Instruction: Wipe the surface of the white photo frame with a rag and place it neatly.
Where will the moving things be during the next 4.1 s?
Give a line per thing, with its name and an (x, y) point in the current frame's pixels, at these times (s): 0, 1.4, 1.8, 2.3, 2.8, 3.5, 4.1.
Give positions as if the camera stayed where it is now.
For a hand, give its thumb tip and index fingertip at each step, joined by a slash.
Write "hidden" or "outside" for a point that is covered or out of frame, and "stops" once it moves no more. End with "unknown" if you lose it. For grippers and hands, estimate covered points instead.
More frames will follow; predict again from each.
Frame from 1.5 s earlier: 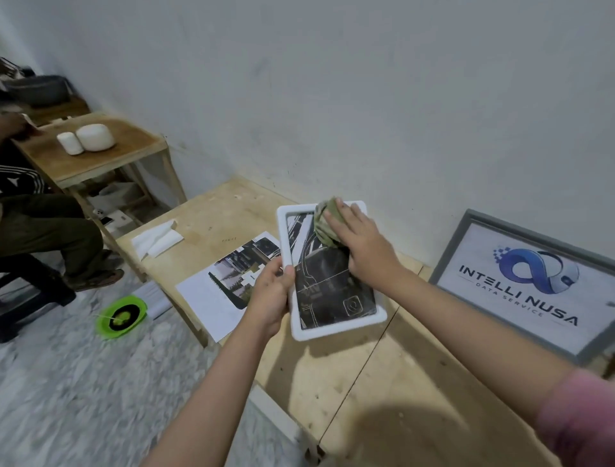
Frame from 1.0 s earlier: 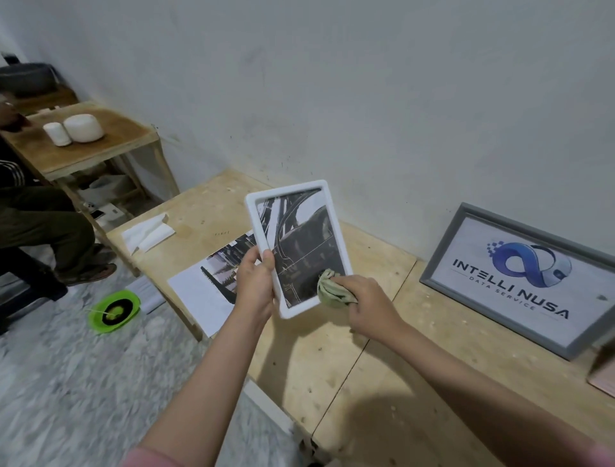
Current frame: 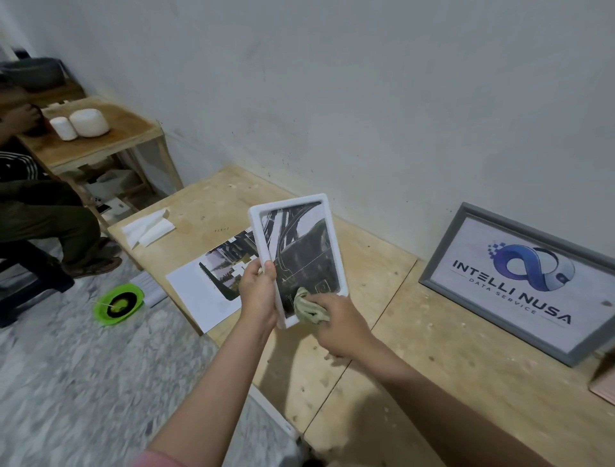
white photo frame: (299, 260) (319, 269) (294, 261) (298, 262) (290, 264) (316, 277) (370, 295)
green rag: (309, 307) (298, 249) (323, 283) (292, 294) (317, 252) (297, 228) (346, 222)
left hand: (269, 262)/(277, 259) (284, 267)/(293, 264) (258, 264)/(268, 264) (261, 260)/(271, 260) (260, 257)/(265, 261) (278, 265)/(288, 264) (333, 267)/(343, 268)
right hand: (323, 324)/(301, 301) (322, 273)/(295, 241) (341, 282)/(319, 280) (316, 299)/(290, 291) (321, 305)/(324, 276) (314, 256)/(305, 221) (368, 246)/(343, 209)

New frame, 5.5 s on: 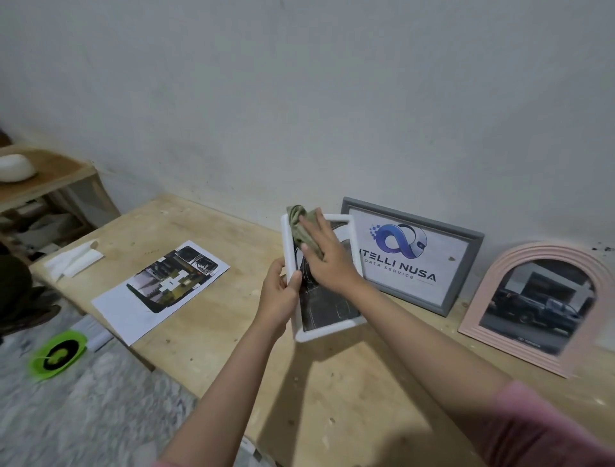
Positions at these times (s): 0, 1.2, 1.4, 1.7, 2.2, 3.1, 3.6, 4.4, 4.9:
white photo frame: (326, 276) (296, 261) (293, 275) (321, 299) (295, 280) (286, 273) (270, 276) (239, 306) (244, 284)
green rag: (303, 227) (318, 311) (350, 280) (328, 232) (344, 279) (326, 286) (309, 374) (329, 280) (299, 247)
left hand: (299, 271)/(301, 261) (243, 258)/(259, 264) (242, 257)/(257, 263) (267, 262)/(281, 272) (246, 269)/(260, 272) (239, 270)/(252, 277) (228, 270)/(242, 280) (200, 258)/(209, 274) (211, 246)/(216, 257)
right hand: (303, 243)/(301, 214) (339, 326)/(318, 324) (365, 289)/(351, 288) (351, 248)/(328, 232) (368, 299)/(348, 276) (347, 304)/(330, 283) (329, 368)/(303, 357) (308, 277)/(317, 274) (302, 243)/(293, 234)

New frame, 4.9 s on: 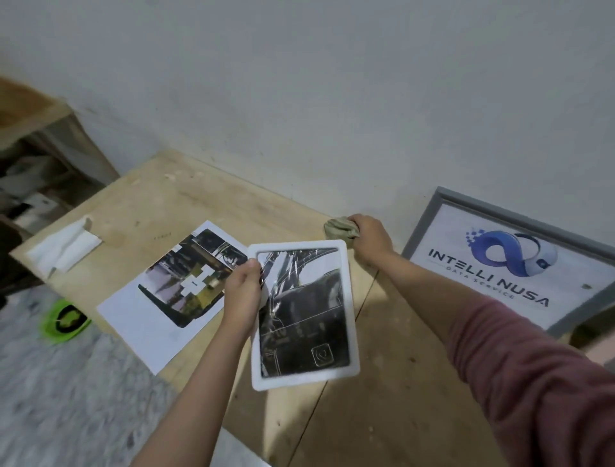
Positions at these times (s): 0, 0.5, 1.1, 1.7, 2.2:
white photo frame: (303, 313) (311, 303) (392, 338) outside outside
left hand: (253, 258)/(263, 275) (260, 254)/(265, 269) (342, 296)/(357, 311) outside outside
right hand: (361, 239)/(347, 224) (360, 240)/(359, 237) (463, 317)/(434, 334) outside outside

